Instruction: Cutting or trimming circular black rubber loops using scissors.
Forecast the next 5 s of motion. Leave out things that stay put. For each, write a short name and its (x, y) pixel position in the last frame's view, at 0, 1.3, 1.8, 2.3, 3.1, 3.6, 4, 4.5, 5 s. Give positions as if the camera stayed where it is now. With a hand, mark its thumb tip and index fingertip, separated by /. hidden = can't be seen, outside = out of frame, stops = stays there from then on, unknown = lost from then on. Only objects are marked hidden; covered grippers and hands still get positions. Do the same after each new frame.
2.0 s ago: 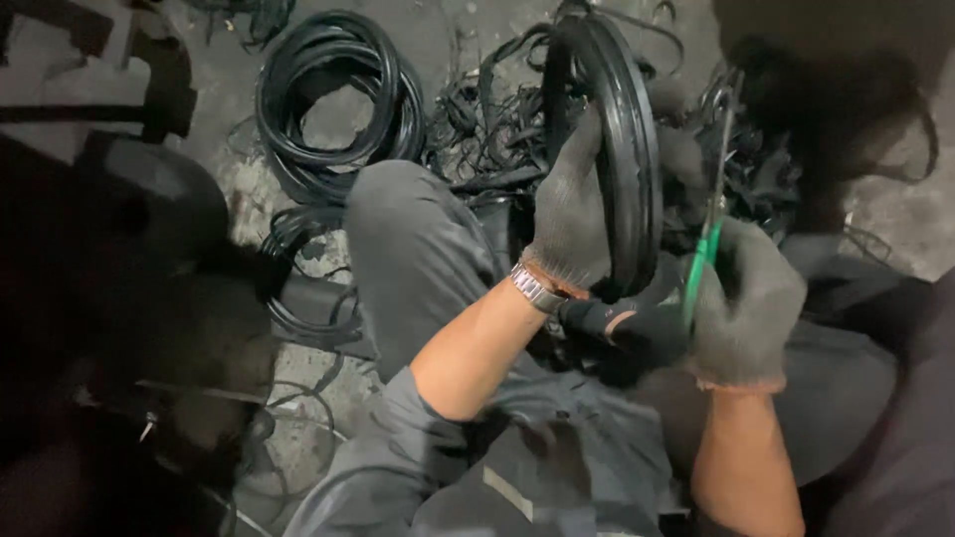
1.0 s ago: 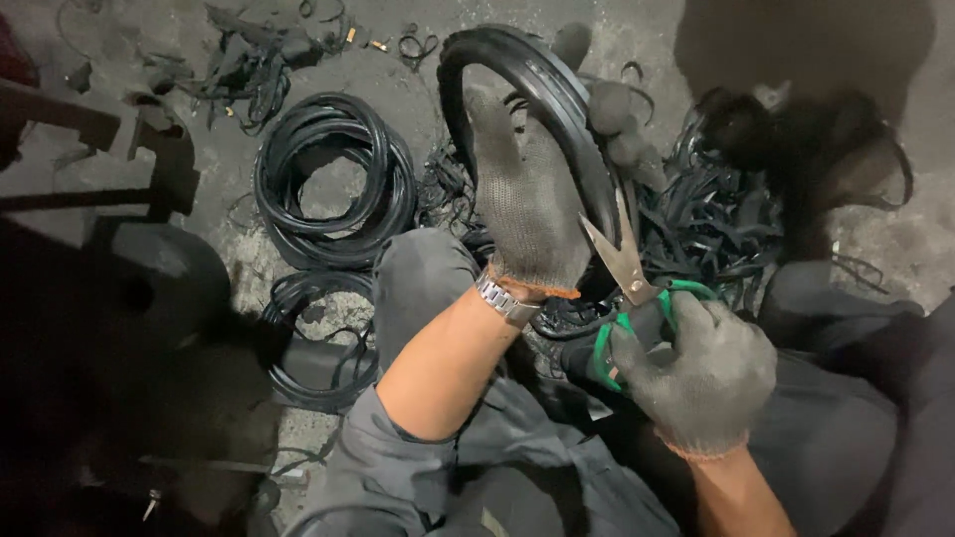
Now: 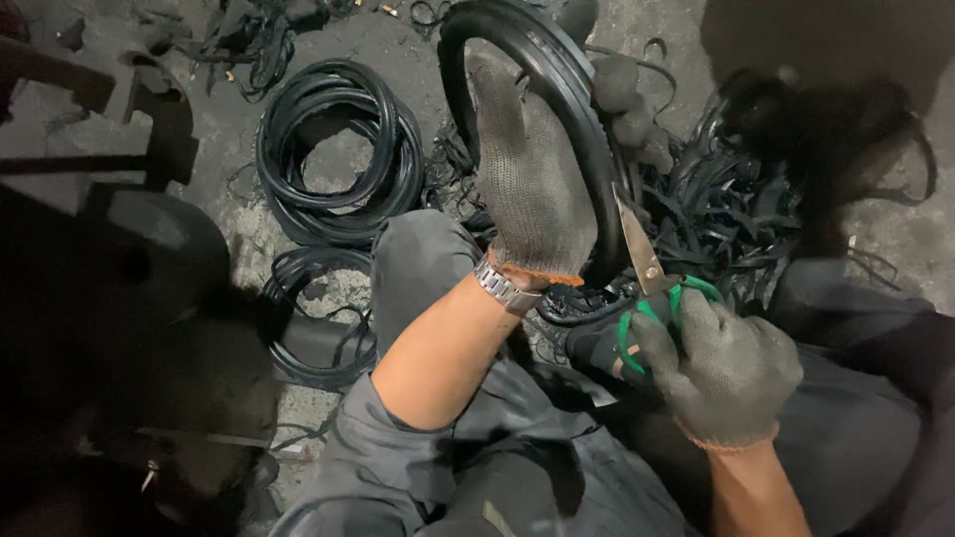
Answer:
left hand: (466, 76)/(581, 18) (454, 82)/(569, 33) (487, 102)/(595, 39) (497, 96)/(604, 65) (508, 100)/(602, 61) (524, 100)/(607, 73) (541, 113)/(620, 70) (567, 131)/(637, 92) (553, 115)/(632, 91)
right hand: (631, 314)/(676, 318) (622, 322)/(668, 310) (628, 315)/(682, 294) (632, 319)/(677, 319) (633, 322)/(680, 323) (633, 330)/(679, 307) (631, 327)/(678, 307) (635, 318)/(675, 316) (632, 316)/(681, 305)

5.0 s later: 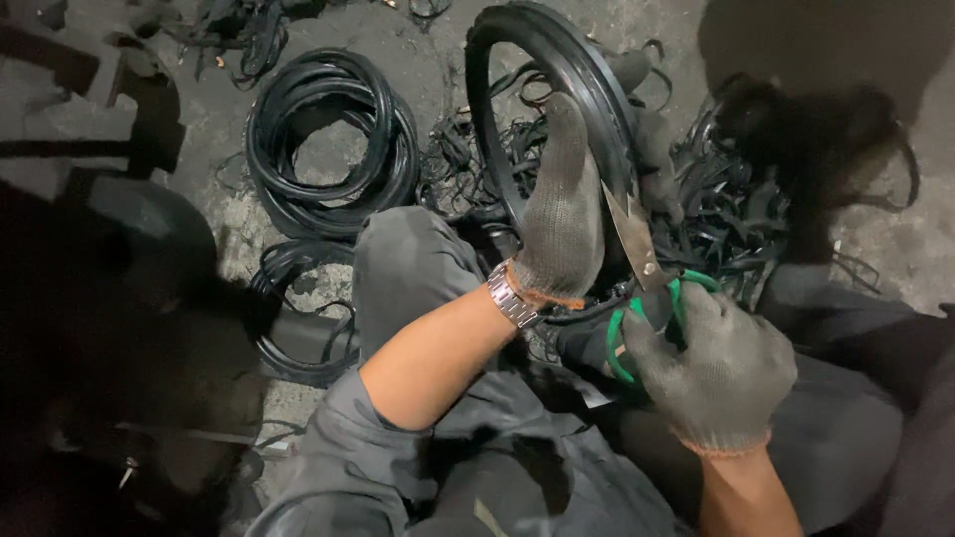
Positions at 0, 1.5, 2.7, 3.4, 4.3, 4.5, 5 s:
black rubber ring: (579, 140) (589, 146) (592, 151) (585, 149) (586, 152) (585, 155) (599, 157)
green-handled scissors: (651, 276) (654, 279) (651, 278) (652, 277) (647, 280) (649, 280) (670, 284)
left hand: (557, 110)/(634, 89) (589, 159)/(638, 133) (596, 176)/(639, 168) (583, 173)/(636, 151) (603, 210)/(643, 170) (605, 212)/(642, 165) (649, 268)/(652, 229)
right hand: (628, 315)/(677, 304) (635, 316)/(680, 311) (627, 312)/(680, 322) (641, 312)/(680, 292) (626, 322)/(673, 313) (634, 318)/(676, 300) (663, 318)/(692, 315)

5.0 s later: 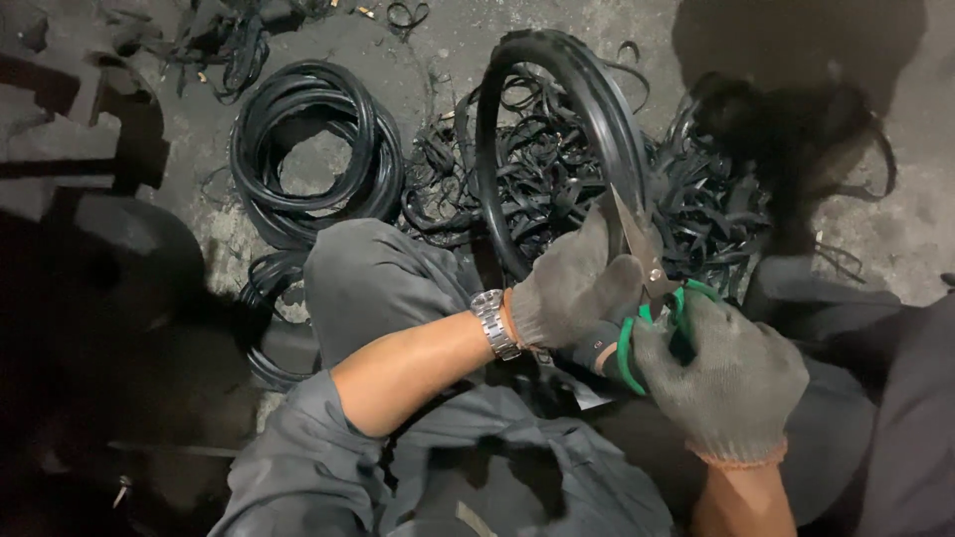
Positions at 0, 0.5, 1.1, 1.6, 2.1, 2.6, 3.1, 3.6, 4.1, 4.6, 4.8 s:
black rubber ring: (582, 158) (573, 166) (586, 167) (588, 156) (573, 154) (565, 158) (569, 151) (575, 161) (575, 168) (624, 199) (642, 237)
green-handled scissors: (657, 282) (653, 285) (672, 290) (660, 290) (662, 289) (664, 288) (673, 287) (676, 289) (680, 292) (823, 272) (789, 202)
left hand: (633, 267)/(637, 228) (635, 281)/(632, 242) (642, 283)/(627, 224) (632, 277)/(617, 224) (614, 276)/(605, 231) (624, 268)/(603, 247) (624, 275)/(601, 249) (622, 290)/(611, 246) (620, 292)/(605, 254) (673, 329)/(648, 307) (675, 377)/(659, 331)
right hand: (651, 316)/(679, 312) (653, 338)/(649, 318) (663, 324)/(687, 319) (646, 323)/(683, 326) (646, 327)/(683, 318) (647, 325)/(680, 311) (656, 323)/(682, 300) (657, 330)/(687, 315) (685, 354)/(667, 327) (776, 293)/(772, 283) (754, 255)/(755, 232)

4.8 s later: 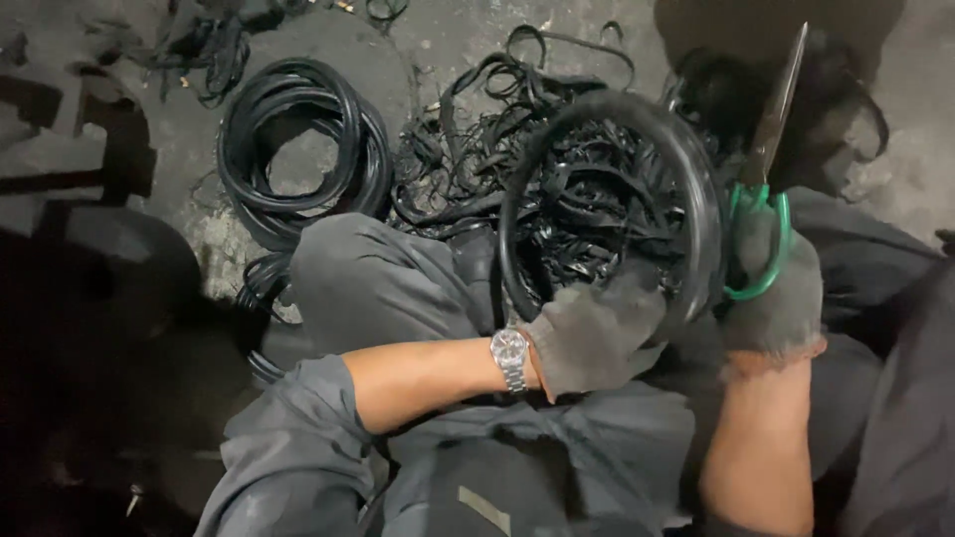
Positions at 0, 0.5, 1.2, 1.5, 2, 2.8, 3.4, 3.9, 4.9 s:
black rubber ring: (621, 215) (646, 230) (540, 188) (520, 185) (520, 181) (523, 182) (533, 179) (534, 183) (558, 190)
green-handled scissors: (761, 172) (716, 187) (637, 365) (622, 337) (622, 309) (620, 298) (632, 309) (633, 294) (634, 262)
left hand: (659, 351)/(642, 307) (599, 191)/(596, 152) (494, 130)/(564, 154) (480, 130)/(550, 124) (488, 128)/(541, 95) (506, 132)/(556, 105) (526, 135)/(582, 130) (530, 134)/(578, 106) (585, 169)/(620, 185)
right hand: (730, 226)/(730, 204) (667, 234)/(683, 236) (638, 396)/(662, 371) (616, 375)/(648, 350) (610, 349)/(645, 325) (615, 343)/(627, 327) (622, 350)/(654, 331) (624, 337)/(660, 321) (623, 296)/(652, 284)

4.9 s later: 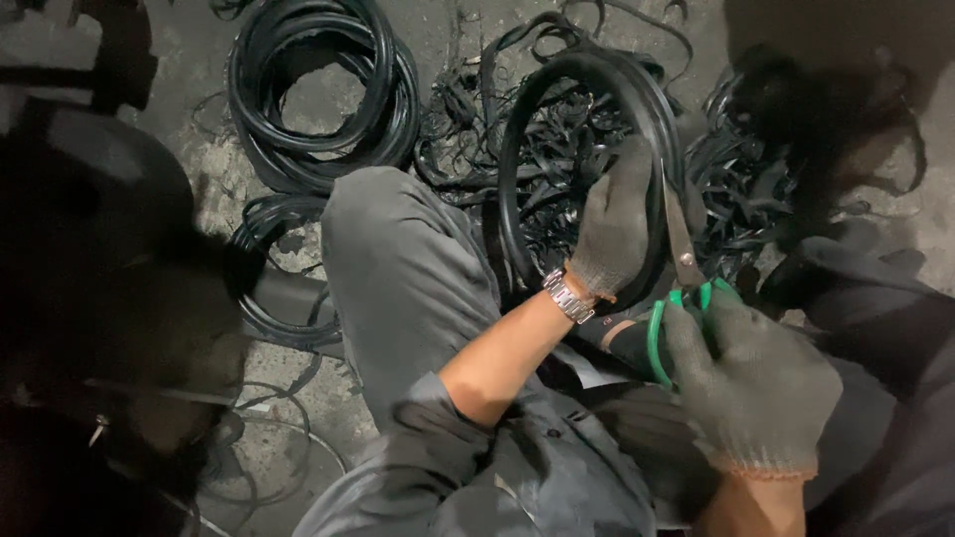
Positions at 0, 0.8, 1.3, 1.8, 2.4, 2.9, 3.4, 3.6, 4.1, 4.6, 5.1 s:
black rubber ring: (604, 179) (643, 189) (662, 234) (608, 189) (600, 191) (599, 190) (599, 197) (600, 197) (602, 183) (628, 119) (645, 120)
green-handled scissors: (688, 272) (805, 275) (709, 331) (679, 360) (669, 341) (670, 331) (671, 315) (675, 304) (696, 285) (740, 310) (730, 310)
left hand: (641, 162)/(671, 184) (638, 157)/(677, 191) (616, 106)/(715, 103) (562, 102)/(679, 76) (575, 98)/(686, 88) (574, 105)/(687, 97) (590, 117)/(697, 114) (594, 127)/(706, 122) (669, 153)/(707, 160) (744, 190)/(688, 143) (718, 183)/(696, 143)
right hand: (671, 306)/(701, 297) (786, 312)/(776, 296) (651, 357)/(675, 327) (673, 393)/(696, 373) (652, 373)/(692, 357) (653, 374)/(677, 355) (659, 354)/(695, 338) (664, 343)/(699, 329) (691, 347)/(704, 301) (738, 333)/(750, 313) (740, 349)/(746, 329)

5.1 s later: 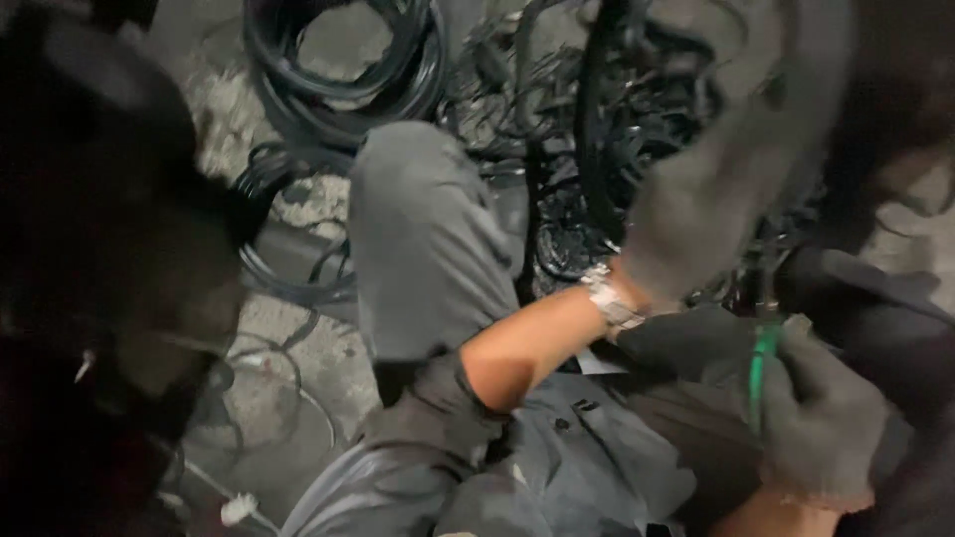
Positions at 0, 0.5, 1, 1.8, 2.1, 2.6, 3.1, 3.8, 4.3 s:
black rubber ring: (724, 104) (730, 156) (688, 207) (646, 184) (650, 186) (654, 186) (651, 183) (666, 184) (654, 182)
green-handled scissors: (767, 316) (726, 367) (754, 296) (683, 350) (687, 348) (705, 323) (731, 364) (749, 330) (691, 338)
left hand: (797, 182)/(775, 136) (697, 99)/(760, 171) (664, 100)/(788, 116) (589, 66)/(725, 68) (598, 68)/(724, 68) (661, 99)/(775, 127) (615, 70)/(737, 82) (615, 73)/(731, 88) (626, 75)/(743, 85)
right hand: (773, 357)/(781, 338) (737, 382)/(727, 362) (676, 327)/(738, 303) (663, 389)/(709, 372) (664, 381)/(711, 365) (682, 364)/(730, 350) (726, 392)/(748, 374) (743, 369)/(746, 348) (670, 375)/(717, 357)

